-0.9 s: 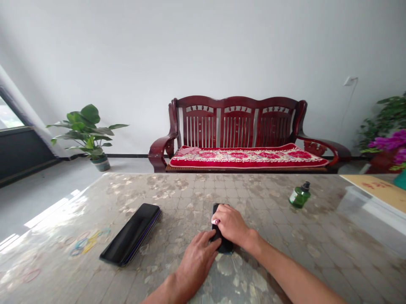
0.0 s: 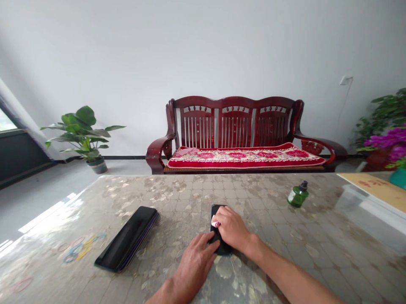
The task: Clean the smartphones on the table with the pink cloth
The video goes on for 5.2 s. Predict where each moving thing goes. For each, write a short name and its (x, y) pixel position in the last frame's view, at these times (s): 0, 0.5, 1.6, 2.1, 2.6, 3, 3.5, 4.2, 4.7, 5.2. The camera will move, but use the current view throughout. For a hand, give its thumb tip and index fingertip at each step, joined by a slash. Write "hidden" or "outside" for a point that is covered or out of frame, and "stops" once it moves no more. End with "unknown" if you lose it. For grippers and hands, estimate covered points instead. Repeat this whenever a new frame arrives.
small pink cloth: (216, 223) (221, 215) (222, 220) (222, 240) (222, 208) (223, 222) (217, 224) (214, 209) (212, 223) (210, 225)
right hand: (219, 221)/(215, 227) (224, 213)/(220, 217) (222, 222)/(223, 221) (227, 238)/(222, 244) (223, 207)/(220, 213) (227, 220)/(223, 225) (222, 222)/(219, 228) (216, 208)/(214, 213) (216, 222)/(213, 227) (215, 223)/(212, 229)

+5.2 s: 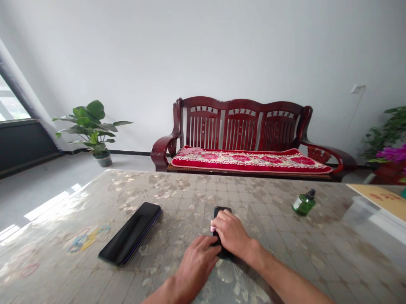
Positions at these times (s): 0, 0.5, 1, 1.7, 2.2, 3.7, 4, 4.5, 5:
black smartphone with blue edge: (223, 231) (223, 231) (224, 232) (224, 231) (223, 231) (222, 230) (221, 230) (222, 222) (225, 221)
small pink cloth: (213, 226) (215, 229) (218, 221) (225, 226) (215, 212) (219, 229) (221, 232) (228, 224) (237, 215)
left hand: (217, 256)/(223, 254) (217, 254)/(224, 252) (217, 254)/(223, 252) (218, 254)/(223, 250) (217, 252)/(223, 250) (212, 225)/(228, 219) (213, 223)/(228, 218) (207, 232)/(212, 211) (215, 238)/(213, 212)
right hand: (218, 225)/(214, 230) (218, 228)/(216, 234) (221, 219)/(219, 224) (229, 224)/(224, 230) (218, 210)/(215, 214) (222, 227)/(220, 234) (223, 230)/(221, 236) (230, 222)/(228, 228) (239, 213)/(237, 217)

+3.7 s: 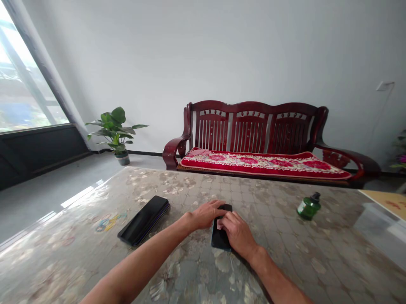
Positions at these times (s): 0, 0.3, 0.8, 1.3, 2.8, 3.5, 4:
black smartphone with blue edge: (222, 226) (222, 226) (223, 219) (226, 218) (229, 218) stops
small pink cloth: (219, 225) (220, 227) (228, 221) (238, 213) (221, 215) (230, 209) (243, 215)
left hand: (213, 220)/(229, 217) (214, 219)/(229, 215) (209, 227)/(215, 208) (215, 233)/(215, 209) (217, 230)/(215, 214) stops
right hand: (222, 223)/(220, 229) (222, 225)/(221, 231) (230, 219)/(228, 225) (240, 211)/(238, 215) (224, 214)/(220, 217) (232, 208)/(229, 212) (245, 215)/(242, 219)

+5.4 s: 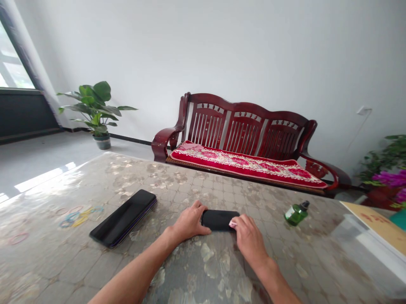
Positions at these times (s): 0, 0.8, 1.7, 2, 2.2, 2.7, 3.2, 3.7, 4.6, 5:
small pink cloth: (233, 224) (223, 220) (223, 224) (222, 223) (217, 225) (218, 220) (235, 225) (236, 213) (241, 222) (221, 225)
right hand: (236, 224)/(231, 228) (226, 220)/(222, 224) (227, 223)/(222, 228) (226, 221)/(222, 227) (221, 223)/(217, 227) (222, 219)/(218, 223) (236, 223)/(234, 226) (237, 211)/(235, 215) (241, 221)/(239, 225) (226, 224)/(221, 228)

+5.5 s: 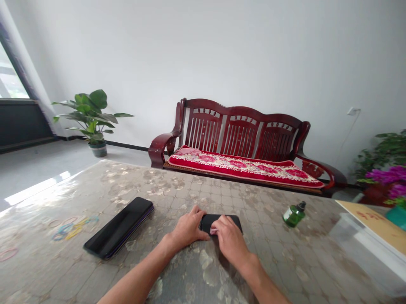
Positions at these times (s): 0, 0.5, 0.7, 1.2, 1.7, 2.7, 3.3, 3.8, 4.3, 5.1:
small pink cloth: (214, 231) (218, 230) (207, 230) (203, 222) (203, 221) (209, 216) (218, 216) (226, 217) (236, 228) (229, 225)
right hand: (220, 228)/(213, 234) (222, 228)/(216, 233) (211, 228)/(206, 234) (208, 220)/(202, 225) (208, 218)/(203, 224) (212, 214)/(208, 218) (223, 213)/(217, 219) (230, 215)/(225, 220) (240, 227)/(234, 232) (231, 224)/(226, 228)

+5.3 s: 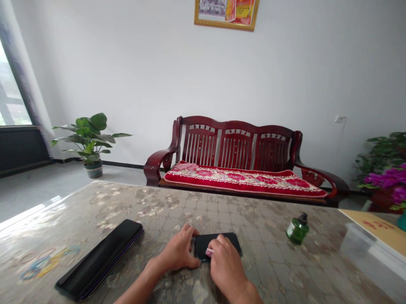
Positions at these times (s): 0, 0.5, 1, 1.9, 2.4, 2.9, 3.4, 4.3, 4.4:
small pink cloth: (209, 252) (206, 252) (212, 251) (236, 224) (240, 231) (215, 239) (212, 239) (234, 239) (237, 238)
left hand: (196, 265)/(197, 241) (196, 265)/(197, 241) (197, 264)/(197, 240) (196, 253)/(203, 234) (202, 246)/(205, 244) stops
right hand: (217, 250)/(210, 255) (212, 249)/(205, 255) (214, 249)/(208, 254) (237, 223)/(236, 222) (242, 229)/(238, 235) (219, 237)/(214, 244) (215, 238)/(210, 244) (237, 239)/(232, 242) (239, 238)/(234, 241)

